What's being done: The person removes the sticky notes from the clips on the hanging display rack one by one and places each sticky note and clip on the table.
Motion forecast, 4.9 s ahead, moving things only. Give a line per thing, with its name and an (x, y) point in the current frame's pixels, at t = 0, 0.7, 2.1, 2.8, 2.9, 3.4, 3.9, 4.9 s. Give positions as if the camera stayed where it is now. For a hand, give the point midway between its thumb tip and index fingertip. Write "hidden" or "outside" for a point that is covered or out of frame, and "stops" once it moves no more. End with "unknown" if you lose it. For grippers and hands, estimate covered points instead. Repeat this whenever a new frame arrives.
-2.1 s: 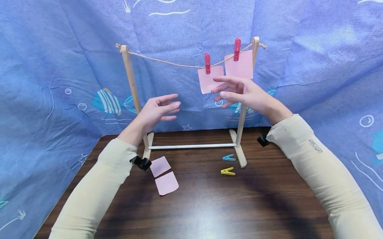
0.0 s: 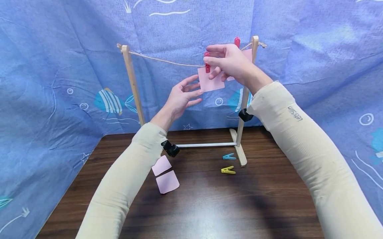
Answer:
pink sticky note: (211, 79) (212, 81) (212, 82) (211, 82) (211, 82) (210, 82) (208, 81) (194, 87)
red clothespin: (207, 63) (208, 65) (208, 66) (207, 66) (207, 67) (206, 64) (208, 56) (214, 70)
left hand: (201, 82) (204, 83) (210, 86) (208, 86) (208, 86) (207, 85) (205, 85) (190, 92)
right hand: (205, 52) (206, 53) (205, 56) (204, 56) (204, 56) (204, 54) (208, 44) (216, 60)

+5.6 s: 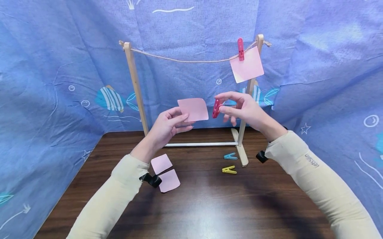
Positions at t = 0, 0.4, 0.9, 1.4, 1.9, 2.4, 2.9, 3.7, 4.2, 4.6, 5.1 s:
pink sticky note: (194, 110) (189, 120) (183, 136) (186, 149) (186, 151) (187, 154) stops
red clothespin: (217, 108) (210, 123) (210, 138) (210, 144) (210, 150) (210, 152) (208, 154) stops
left hand: (188, 114) (182, 125) (178, 138) (181, 148) (182, 156) (183, 157) (183, 159) (182, 156) (181, 155) (181, 156) (186, 152)
right hand: (219, 103) (215, 121) (214, 137) (213, 145) (213, 149) (213, 152) (211, 155) (209, 154) (208, 155) (208, 155) (212, 151)

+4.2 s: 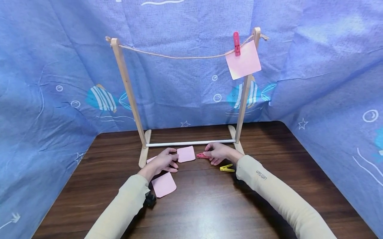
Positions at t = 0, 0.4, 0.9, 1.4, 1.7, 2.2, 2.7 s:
left hand: (177, 154) (177, 155) (182, 152) (187, 129) (192, 114) (200, 94) (213, 82)
right hand: (205, 154) (205, 154) (208, 150) (215, 123) (218, 106) (229, 56) (237, 29)

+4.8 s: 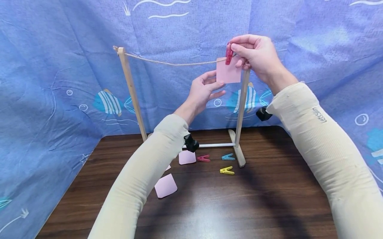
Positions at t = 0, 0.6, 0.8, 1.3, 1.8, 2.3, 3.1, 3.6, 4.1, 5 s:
pink sticky note: (229, 70) (228, 74) (228, 75) (228, 77) (227, 77) (225, 77) (225, 77) (225, 77) (223, 76) (217, 88)
red clothespin: (229, 54) (230, 59) (231, 60) (233, 60) (234, 62) (233, 63) (235, 63) (234, 64) (234, 58) (237, 57)
left hand: (223, 75) (222, 78) (222, 78) (221, 79) (220, 79) (219, 78) (219, 78) (216, 78) (213, 76) (209, 84)
right hand: (232, 42) (233, 49) (234, 51) (237, 49) (237, 60) (238, 63) (239, 63) (239, 62) (240, 56) (245, 57)

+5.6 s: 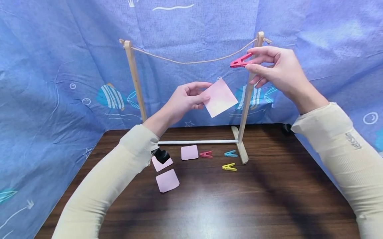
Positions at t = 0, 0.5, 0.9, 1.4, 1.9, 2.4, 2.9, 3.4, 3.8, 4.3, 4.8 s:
pink sticky note: (218, 98) (211, 100) (200, 110) (190, 132) (185, 148) (189, 159) (188, 167) (189, 173) (190, 173) stops
red clothespin: (241, 62) (235, 72) (227, 89) (220, 118) (216, 136) (210, 152) (209, 164) (209, 169) stops
left hand: (212, 91) (203, 94) (193, 104) (184, 125) (180, 142) (183, 153) (181, 163) (184, 168) (185, 168) stops
right hand: (248, 59) (241, 71) (233, 90) (227, 120) (221, 138) (216, 153) (212, 165) (212, 170) stops

